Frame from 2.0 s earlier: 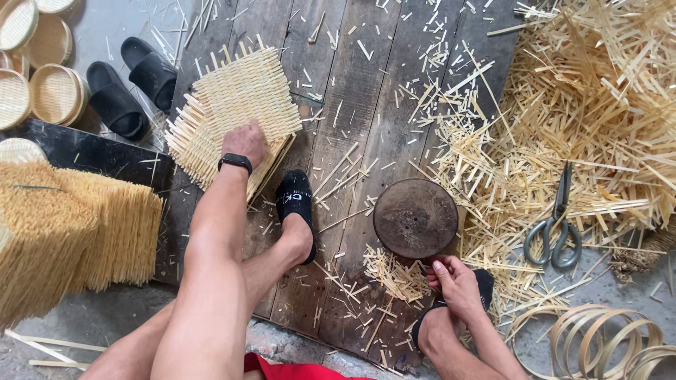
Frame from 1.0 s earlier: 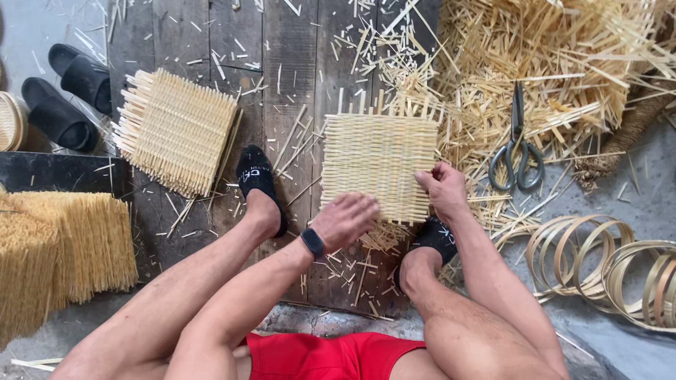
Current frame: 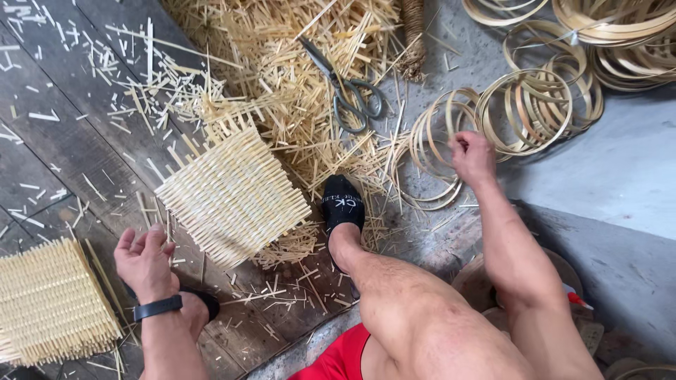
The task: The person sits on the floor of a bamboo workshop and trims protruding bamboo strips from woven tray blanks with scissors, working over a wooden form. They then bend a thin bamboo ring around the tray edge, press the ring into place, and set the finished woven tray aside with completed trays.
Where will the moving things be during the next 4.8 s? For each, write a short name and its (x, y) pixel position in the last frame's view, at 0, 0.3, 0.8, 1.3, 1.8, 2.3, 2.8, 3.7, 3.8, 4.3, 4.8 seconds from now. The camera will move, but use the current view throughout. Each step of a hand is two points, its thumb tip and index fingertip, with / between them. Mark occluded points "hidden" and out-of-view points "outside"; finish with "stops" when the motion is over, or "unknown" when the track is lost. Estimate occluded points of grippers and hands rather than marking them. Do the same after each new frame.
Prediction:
woven bamboo mat: (232, 196) (232, 196) (232, 196) (232, 196) (232, 196) (232, 196) (232, 196) (237, 172) (237, 168) (224, 152) (226, 157)
thin bamboo ring: (449, 132) (531, 34) (308, 130) (186, 132) (189, 172) (185, 162) (214, 160) (244, 168) (244, 164) (240, 152) (243, 167)
left hand: (157, 228)/(133, 230) (141, 208)/(121, 204) (191, 120)/(229, 106) (262, 186)/(253, 177) (87, 160)/(115, 186) (101, 183)/(129, 188) (159, 190)/(160, 185) (209, 191)/(201, 192) (209, 185)/(200, 188) (198, 177)/(191, 178) (214, 140)/(212, 132)
right hand: (456, 139)/(458, 136) (508, 66)/(502, 66) (394, 91)/(378, 103) (212, 36)/(218, 80) (197, 85)/(226, 124) (226, 87)/(217, 118) (253, 127)/(253, 121) (276, 141)/(278, 132) (275, 138)/(277, 128) (270, 124)/(274, 116) (254, 221)/(219, 186)

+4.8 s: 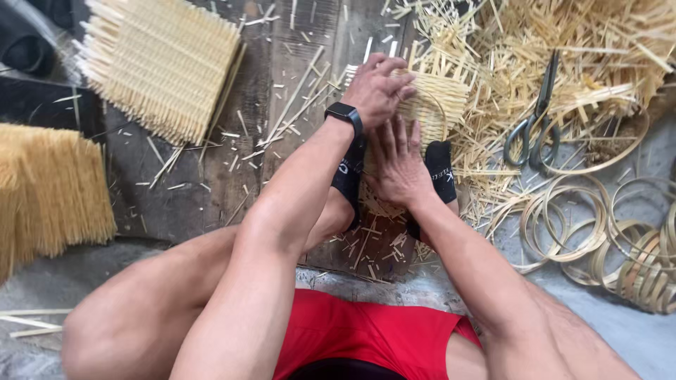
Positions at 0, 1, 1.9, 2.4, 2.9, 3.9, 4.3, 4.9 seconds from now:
woven bamboo mat: (414, 114) (402, 141) (400, 140) (395, 141) (398, 136) (408, 135) (411, 139) (404, 147)
thin bamboo ring: (407, 129) (393, 144) (381, 140) (379, 141) (383, 138) (396, 137) (399, 140) (393, 147)
round dark wooden form: hidden hidden (382, 138) (380, 139) (383, 137) (396, 136) (399, 140) (393, 147)
large metal scissors: (539, 116) (539, 116) (529, 125) (513, 217) (555, 86) (460, 156) (455, 141) (460, 142)
left hand: (410, 89)/(412, 79) (398, 109)/(386, 87) (404, 162)/(378, 108) (404, 166)/(386, 107) (416, 154)/(388, 105) (420, 160)/(400, 105) (409, 173)/(416, 115) (396, 184)/(426, 145)
right hand: (366, 174)/(374, 125) (466, 75)/(450, 78) (495, 158)/(528, 151) (498, 227)/(503, 221) (529, 98)/(548, 101) (458, 166)/(477, 163) (457, 153)/(487, 145) (479, 141)/(487, 142)

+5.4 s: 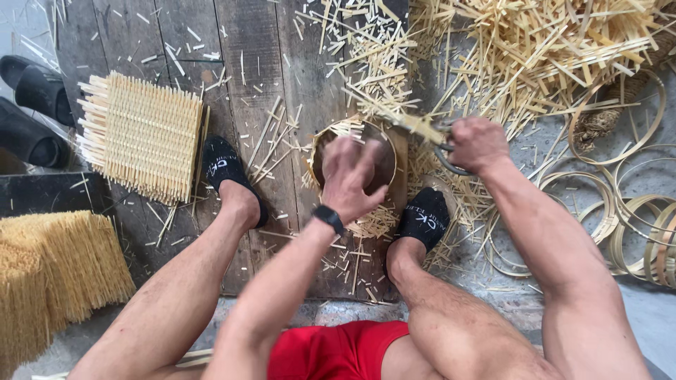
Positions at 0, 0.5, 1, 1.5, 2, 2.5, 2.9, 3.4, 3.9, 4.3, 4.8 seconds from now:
woven bamboo mat: (354, 161) (359, 161) (358, 163) (366, 163) (362, 165) (364, 169) (365, 172) (368, 179) (366, 174) (364, 163) (359, 157)
thin bamboo ring: (354, 161) (359, 161) (358, 163) (366, 163) (362, 165) (364, 169) (365, 172) (368, 179) (366, 174) (364, 163) (361, 160)
round dark wooden form: (354, 161) (359, 161) (358, 163) (366, 163) (362, 165) (364, 169) (364, 174) (367, 181) (366, 176) (364, 164) (372, 166)
large metal scissors: (435, 136) (425, 144) (423, 137) (419, 142) (413, 138) (426, 142) (496, 122) (489, 117) stops
left hand: (384, 193)/(371, 145) (386, 184)/(361, 137) (374, 191)/(382, 147) (386, 186)/(374, 138) (364, 201)/(388, 156) (373, 207)/(397, 165) (366, 128)/(362, 123) (381, 139)/(373, 132) (331, 166)/(323, 163) (343, 190)/(344, 188) (343, 168)/(342, 146)
right hand: (450, 138)/(465, 141) (447, 150)/(458, 147) (439, 145)/(456, 134) (428, 148)/(458, 134) (437, 145)/(452, 141) (450, 147)/(463, 148) (460, 157)/(471, 142) (402, 172)/(407, 172) (402, 177)/(405, 174) (391, 185)/(390, 187) (372, 179)/(400, 140)

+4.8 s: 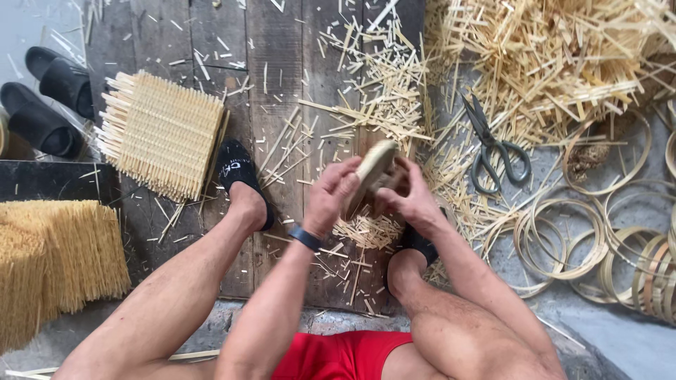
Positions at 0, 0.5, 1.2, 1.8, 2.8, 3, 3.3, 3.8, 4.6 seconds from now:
woven bamboo mat: (369, 172) (334, 198) hidden hidden hidden hidden hidden hidden hidden
woven bamboo mat: (163, 134) (163, 134) (163, 134) (155, 116) (105, 79) (351, 142) (364, 162) (348, 172) (363, 167)
thin bamboo ring: (370, 175) (334, 198) hidden hidden hidden hidden hidden hidden hidden
round dark wooden form: (380, 182) (405, 187) (371, 162) (362, 158) (359, 154) hidden hidden hidden hidden
left hand: (354, 181)/(354, 161) (303, 179)/(300, 183) (337, 150)/(334, 143) (213, 151)/(188, 142) (153, 120)/(152, 116) (329, 192)/(337, 182) (327, 180)/(315, 163) (307, 178)/(297, 163) (422, 168)/(425, 142)
right hand: (379, 194)/(406, 161) (432, 188)/(407, 176) (404, 165)/(390, 165) (395, 173)/(386, 178) (423, 168)/(408, 172) (423, 155)/(405, 157) (398, 167)/(402, 165) (428, 170)/(432, 165) (597, 191)/(569, 195)

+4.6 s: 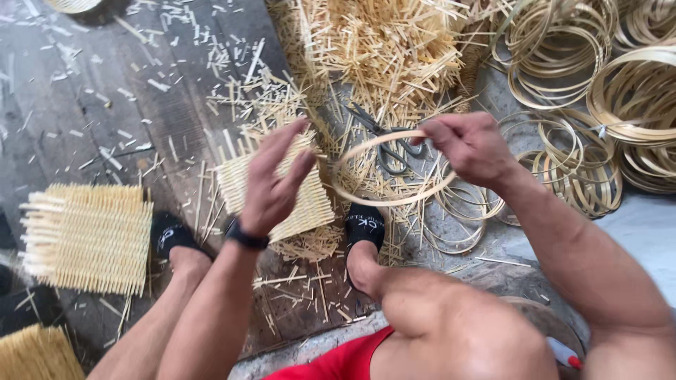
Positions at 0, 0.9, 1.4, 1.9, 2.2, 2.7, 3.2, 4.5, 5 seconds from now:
woven bamboo mat: (283, 192) (283, 192) (283, 192) (283, 192) (272, 185) (273, 184) (272, 182) (274, 186) (267, 157)
thin bamboo ring: (395, 167) (275, 160) (251, 153) (283, 183) (282, 184) (284, 183) (284, 182) (290, 195) (276, 155)
left hand: (300, 159)/(297, 139) (194, 151)/(213, 170) (177, 152)/(195, 165) (243, 191)/(239, 183) (245, 195)/(241, 190) (248, 196)/(243, 193) (250, 196)/(244, 193) (270, 159)/(269, 162) (281, 182)/(270, 175)
right hand: (429, 127)/(421, 139) (323, 103)/(308, 129) (313, 135)/(304, 153) (318, 166)/(319, 161) (316, 167)/(317, 163) (317, 167)/(319, 163) (317, 166)/(321, 162) (287, 144)/(288, 148) (416, 126)/(426, 128)

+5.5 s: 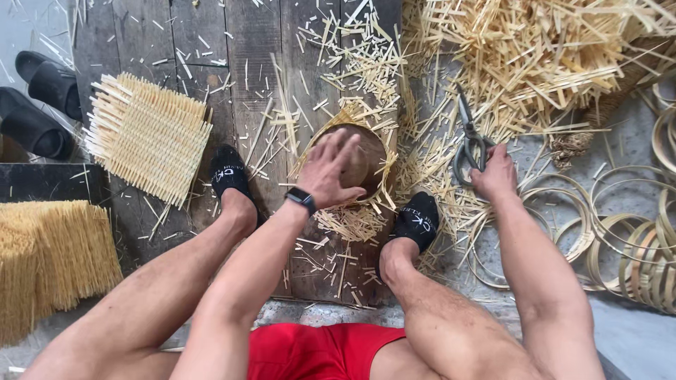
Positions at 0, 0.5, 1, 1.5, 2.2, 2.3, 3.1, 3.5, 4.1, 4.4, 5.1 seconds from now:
woven bamboo mat: (350, 160) (349, 145) (356, 155) (363, 159) (359, 164) (362, 166) (359, 172) stops
thin bamboo ring: (350, 161) (350, 146) (357, 156) (364, 160) (359, 164) (362, 166) (359, 172) stops
round dark wooden form: (350, 161) (350, 145) (357, 155) (364, 159) (359, 163) (362, 165) (360, 171) stops
large metal scissors: (471, 139) (449, 205) (429, 169) (420, 149) (425, 150) (416, 152) (410, 153) (410, 151) (422, 158) (415, 154) (415, 149)
left hand: (357, 187)/(349, 140) (375, 160)/(339, 119) (390, 170)/(345, 133) (386, 181)/(357, 133) (389, 178)/(352, 134) (386, 181)/(358, 134) (364, 200)/(381, 149) (375, 194)/(368, 139) (382, 199)/(354, 150) (380, 193)/(352, 145) (379, 196)/(369, 146)
right hand: (469, 170)/(489, 155) (439, 217)/(462, 204) (438, 178)/(456, 172) (433, 163)/(455, 154) (432, 165)/(458, 159) (433, 165)/(454, 153) (430, 166)/(447, 155) (435, 159)/(446, 153) (437, 164)/(451, 157) (431, 166)/(446, 156) (426, 164)/(449, 153)

